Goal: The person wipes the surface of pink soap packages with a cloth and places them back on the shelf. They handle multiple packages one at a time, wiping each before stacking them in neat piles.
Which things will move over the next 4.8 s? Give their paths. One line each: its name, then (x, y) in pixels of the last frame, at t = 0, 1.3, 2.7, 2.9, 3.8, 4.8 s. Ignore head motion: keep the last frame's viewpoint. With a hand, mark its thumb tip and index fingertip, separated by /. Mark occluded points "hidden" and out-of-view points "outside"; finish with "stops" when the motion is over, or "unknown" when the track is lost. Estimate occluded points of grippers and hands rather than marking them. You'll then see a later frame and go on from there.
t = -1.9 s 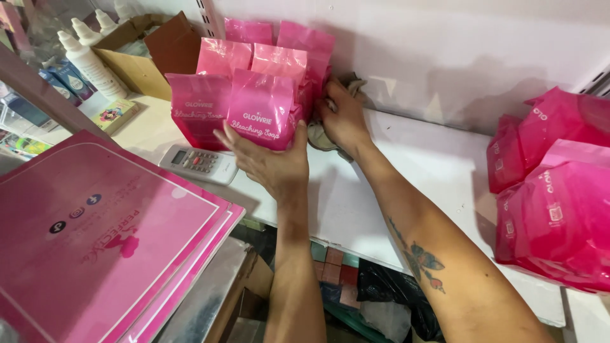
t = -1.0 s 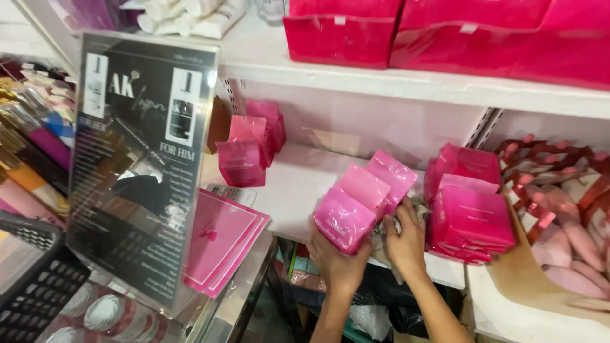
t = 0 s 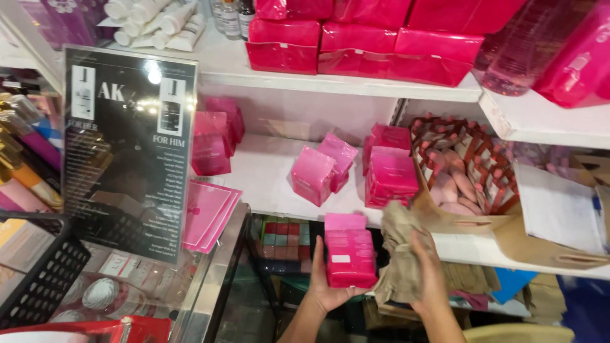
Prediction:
beige cloth: (400, 255) (397, 299) (385, 272) (404, 268) (436, 179) (356, 228)
pink soap package: (349, 252) (387, 263) (376, 269) (380, 261) (410, 150) (411, 158)
left hand: (318, 236)/(360, 239) (363, 236)/(382, 242) (371, 250)/(389, 258) (366, 236)/(384, 241) (406, 143)/(387, 149) (317, 195)/(298, 176)
right hand: (416, 235)/(407, 221) (412, 265)/(407, 254) (389, 280)/(383, 254) (407, 292)/(399, 259) (421, 183)/(446, 154) (355, 227)/(365, 203)

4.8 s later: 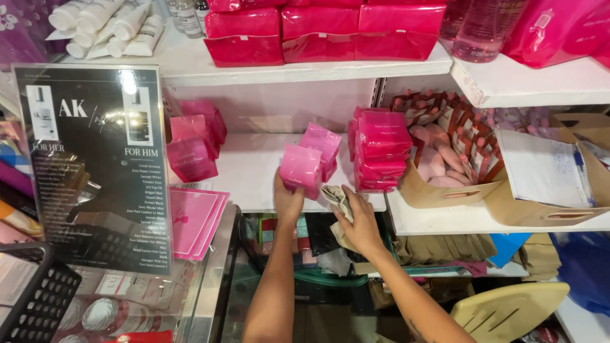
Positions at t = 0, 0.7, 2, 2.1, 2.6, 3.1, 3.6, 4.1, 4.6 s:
beige cloth: (338, 212) (379, 250) (401, 299) (407, 299) (400, 251) (410, 250) (368, 235) (362, 220) (356, 209)
pink soap package: (301, 171) (339, 219) (384, 264) (380, 267) (373, 263) (374, 255) (348, 204) (344, 201) (340, 193)
left hand: (299, 184)/(279, 167) (339, 221)/(326, 206) (373, 240)/(381, 243) (370, 241)/(382, 247) (358, 235)/(383, 246) (350, 228)/(368, 234) (326, 185)/(333, 190) (328, 177)/(297, 160) (320, 172)/(308, 167)
right hand: (338, 211)/(345, 186) (373, 226)/(377, 214) (410, 251)/(393, 255) (409, 251)/(391, 250) (396, 250)/(403, 231) (412, 243)/(419, 230) (354, 234)/(367, 205) (349, 220)/(360, 200) (345, 212)/(355, 192)

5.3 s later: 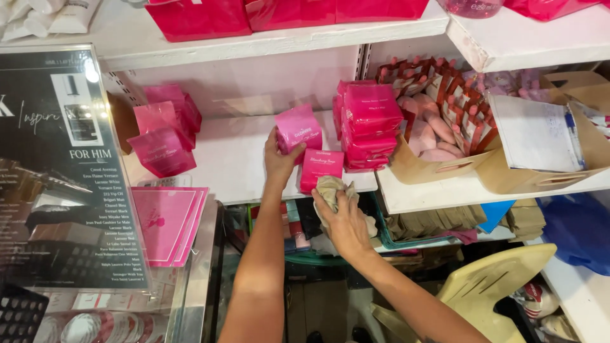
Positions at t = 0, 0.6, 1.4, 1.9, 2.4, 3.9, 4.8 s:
beige cloth: (334, 196) (320, 157) (355, 229) (362, 226) (413, 245) (382, 227) (371, 237)
pink soap package: (321, 171) (314, 142) (320, 138) stops
pink soap package: (298, 130) (283, 199) (326, 226) (347, 239) (383, 243) (369, 244) (384, 228)
left hand: (305, 145)/(277, 127) (278, 190)/(264, 190) (343, 222)/(355, 217) (345, 220)/(351, 216) (356, 213)/(368, 218) (359, 219)/(383, 218) (352, 225)/(378, 224)
right hand: (331, 221)/(314, 191) (317, 187)/(310, 154) (343, 236)/(345, 210) (360, 229)/(361, 203) (420, 220)/(411, 212) (375, 245)/(379, 210) (356, 261)/(346, 233)

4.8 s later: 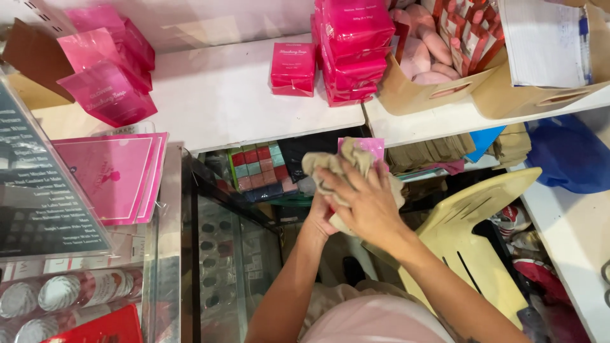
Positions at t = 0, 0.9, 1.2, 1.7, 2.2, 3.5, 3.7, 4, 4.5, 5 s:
beige cloth: (345, 176) (354, 177) (389, 168) (335, 155) (321, 157) (213, 96) (209, 85) (192, 75) (160, 72) (164, 65)
pink soap package: (360, 167) (346, 201) (336, 167) (288, 72) (288, 38) (308, 46) stops
pink soap package: (109, 94) (109, 94) (109, 94) (109, 94) (109, 94) (109, 94) (109, 94) (109, 94) (112, 83) (117, 81)
pink soap package: (94, 51) (94, 51) (94, 51) (94, 51) (94, 51) (94, 51) (94, 51) (94, 51) (94, 51) (104, 43)
left hand: (327, 166)/(356, 163) (327, 174)/(350, 172) (304, 152)/(336, 153) (294, 77)/(257, 57) (310, 36)/(268, 10) (169, 86)/(125, 96) (160, 78)/(112, 92) (155, 84)/(109, 81) (150, 83)/(115, 74) (153, 79)/(122, 72)
right hand: (329, 203)/(317, 173) (357, 190)/(348, 162) (387, 171)/(388, 148) (337, 162)/(335, 133) (322, 164)/(316, 137) (207, 92)/(199, 81) (184, 79)/(199, 78) (169, 62)/(165, 52) (130, 40)/(123, 26) (114, 40)/(117, 32)

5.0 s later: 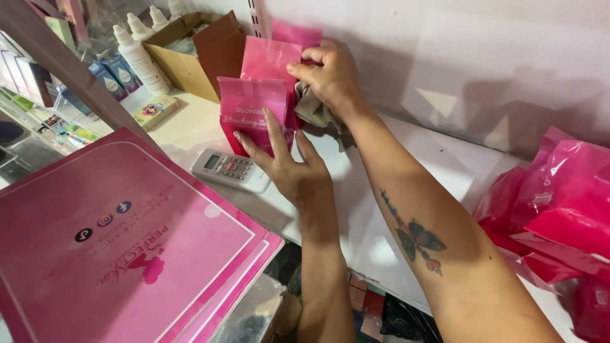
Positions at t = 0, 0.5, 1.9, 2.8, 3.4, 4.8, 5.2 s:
beige cloth: (319, 116) (343, 149) outside hidden hidden hidden hidden
pink soap package: (254, 114) (263, 122) (326, 277) outside outside outside outside
pink soap package: (272, 65) (307, 78) (281, 200) stops
pink soap package: (298, 41) (348, 54) (409, 217) (442, 275) stops
left hand: (297, 132)/(266, 108) (288, 136)/(274, 124) (371, 312)/(274, 255) outside outside outside outside
right hand: (286, 67)/(295, 60) (333, 84)/(345, 87) (477, 251)/(452, 228) unknown

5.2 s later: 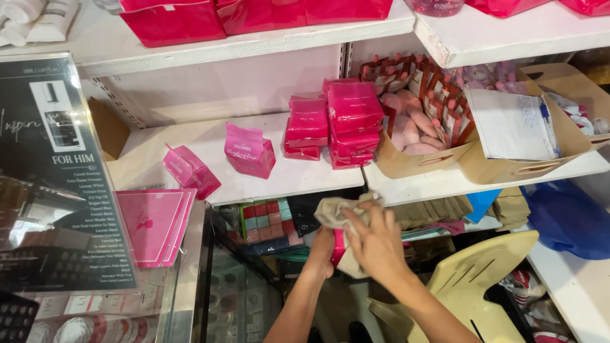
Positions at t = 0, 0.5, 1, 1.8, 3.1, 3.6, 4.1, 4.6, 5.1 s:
beige cloth: (345, 224) (348, 218) (327, 179) (328, 191) (382, 224) (411, 244) (396, 275) (403, 209) (362, 194)
pink soap package: (338, 245) (318, 189) (307, 163) (311, 161) stops
pink soap package: (249, 151) (249, 151) (249, 151) (251, 151) (368, 236) (378, 231) (398, 222) (362, 225) (344, 224)
left hand: (332, 215)/(345, 213) (296, 169)/(303, 176) (296, 156)/(287, 163) (268, 156)/(228, 149) (363, 211)/(382, 217) (368, 204)/(379, 209) (371, 206)/(373, 205) (340, 207)/(360, 213) (318, 207)/(334, 210)
right hand: (346, 233)/(343, 212) (335, 215)/(354, 186) (323, 202)/(310, 177) (325, 188)/(328, 169) (386, 227)/(389, 206) (429, 216)/(412, 216) (419, 229)/(402, 225) (404, 208)/(406, 196) (367, 202)/(361, 184)

